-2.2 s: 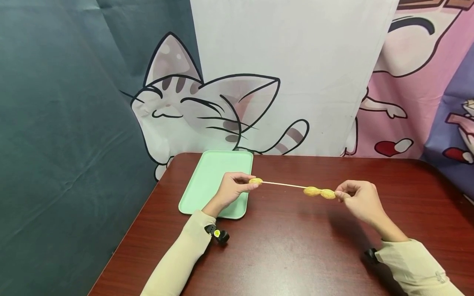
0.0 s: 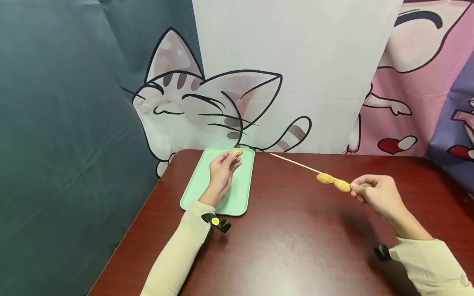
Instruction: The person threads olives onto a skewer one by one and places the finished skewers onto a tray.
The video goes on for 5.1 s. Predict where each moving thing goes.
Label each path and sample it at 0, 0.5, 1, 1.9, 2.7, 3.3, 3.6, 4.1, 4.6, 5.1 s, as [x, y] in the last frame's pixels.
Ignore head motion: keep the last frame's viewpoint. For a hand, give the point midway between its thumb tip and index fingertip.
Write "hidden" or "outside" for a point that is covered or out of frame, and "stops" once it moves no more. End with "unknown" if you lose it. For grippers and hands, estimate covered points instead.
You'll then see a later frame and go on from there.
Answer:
wooden skewer with olives: [312, 169] [306, 171] [307, 174] [310, 179] [311, 181] [312, 182] [311, 183] [309, 183] [308, 184] [305, 183]
yellow-green olive: [238, 153] [248, 160] [256, 166] [258, 172] [258, 174] [258, 173] [259, 176] [260, 176] [263, 179] [265, 179]
left hand: [236, 152] [247, 160] [255, 168] [258, 174] [258, 176] [258, 175] [260, 178] [260, 179] [262, 181] [264, 182]

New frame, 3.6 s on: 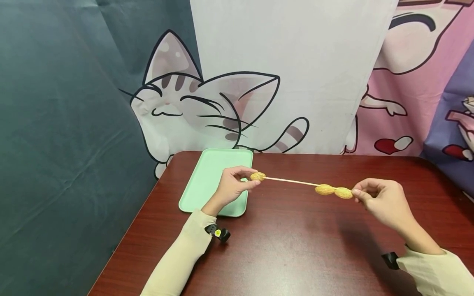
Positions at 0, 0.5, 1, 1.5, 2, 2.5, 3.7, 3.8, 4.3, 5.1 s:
wooden skewer with olives: [309, 183] [307, 183] [306, 184] [303, 183] [299, 183] [295, 183] [291, 182] [290, 183] [287, 185] [284, 177]
yellow-green olive: [258, 177] [259, 177] [262, 179] [264, 179] [267, 181] [270, 181] [279, 181] [280, 182] [282, 185] [281, 177]
left hand: [258, 179] [259, 179] [261, 181] [263, 182] [267, 183] [270, 183] [280, 183] [282, 183] [282, 187] [282, 178]
right hand: [355, 193] [351, 194] [350, 192] [348, 192] [343, 192] [338, 191] [333, 191] [333, 191] [329, 193] [326, 188]

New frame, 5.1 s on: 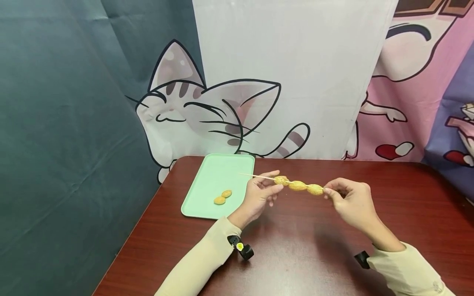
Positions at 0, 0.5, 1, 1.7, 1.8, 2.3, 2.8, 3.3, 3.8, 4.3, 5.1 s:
wooden skewer with olives: [285, 181] [287, 178] [287, 179] [287, 182] [287, 184] [292, 188] [293, 190] [297, 186] [298, 186] [299, 187] [298, 190]
yellow-green olive: [281, 181] [285, 179] [286, 179] [286, 182] [285, 184] [290, 188] [292, 190] [295, 186] [297, 186] [299, 187] [298, 190]
yellow-green olive: [227, 194] [227, 194] [227, 194] [227, 194] [227, 194] [236, 187] [246, 185] [248, 181] [249, 181] [252, 182] [253, 181]
left hand: [283, 181] [266, 189] [228, 188] [228, 195] [228, 195] [236, 189] [245, 188] [248, 184] [247, 183] [251, 184] [251, 183]
right hand: [327, 192] [328, 189] [329, 189] [329, 191] [328, 192] [332, 194] [335, 195] [340, 193] [341, 193] [344, 195] [340, 200]

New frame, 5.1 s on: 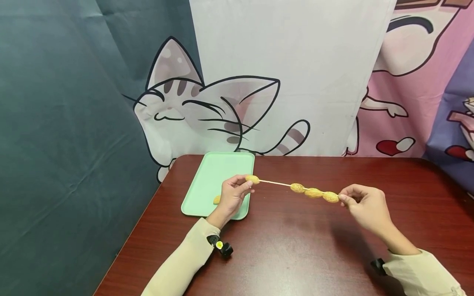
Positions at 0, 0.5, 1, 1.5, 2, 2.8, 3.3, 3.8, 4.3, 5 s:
yellow-green olive: [253, 179] [256, 181] [259, 182] [261, 182] [265, 182] [272, 184] [275, 186] [274, 185] [276, 183] [281, 181]
left hand: [251, 181] [255, 184] [259, 184] [260, 185] [264, 185] [273, 186] [275, 188] [275, 187] [278, 187] [250, 188]

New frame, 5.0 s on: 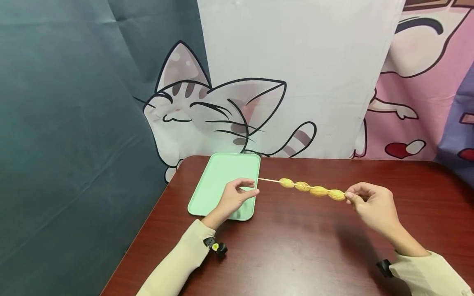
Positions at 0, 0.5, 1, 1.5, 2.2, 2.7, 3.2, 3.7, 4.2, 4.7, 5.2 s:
wooden skewer with olives: [303, 187] [305, 188] [306, 188] [305, 189] [303, 191] [303, 191] [301, 192] [300, 194] [301, 197] stops
yellow-green olive: [302, 187] [304, 188] [305, 188] [304, 189] [303, 191] [302, 191] [301, 192] [299, 194] [300, 197] stops
yellow-green olive: [287, 183] [289, 185] [290, 185] [290, 186] [287, 188] [287, 189] [285, 190] [283, 192] [285, 195] stops
yellow-green olive: [225, 199] [225, 199] [225, 198] [225, 195] [240, 191] [246, 191] [249, 190] [250, 191] [253, 195] [255, 198] [256, 199]
left hand: [256, 189] [229, 201] [224, 199] [224, 197] [238, 192] [245, 193] [249, 193] [250, 193] [252, 198] [253, 203] [255, 204]

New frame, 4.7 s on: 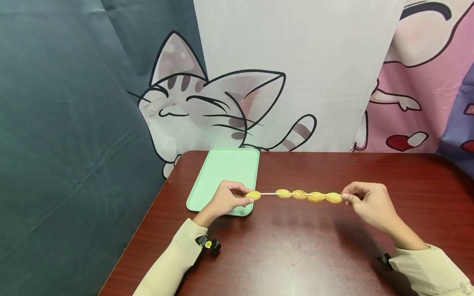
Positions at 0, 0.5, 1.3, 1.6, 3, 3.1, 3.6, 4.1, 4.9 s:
wooden skewer with olives: [300, 195] [300, 195] [302, 188] [302, 187] [318, 178] [315, 180] stops
yellow-green olive: [299, 195] [300, 195] [301, 188] [302, 187] [317, 178] [314, 180] [309, 176] stops
yellow-green olive: [283, 193] [283, 194] [285, 185] [286, 183] [302, 173] [298, 176] [293, 173] stops
yellow-green olive: [253, 196] [255, 196] [255, 185] [255, 179] [236, 161] [234, 160] [247, 167] [253, 170] [254, 170]
left hand: [252, 199] [254, 200] [256, 187] [255, 180] unknown
right hand: [343, 197] [343, 198] [346, 195] [347, 197] [360, 188] [359, 188] [358, 185] [356, 186] [362, 187]

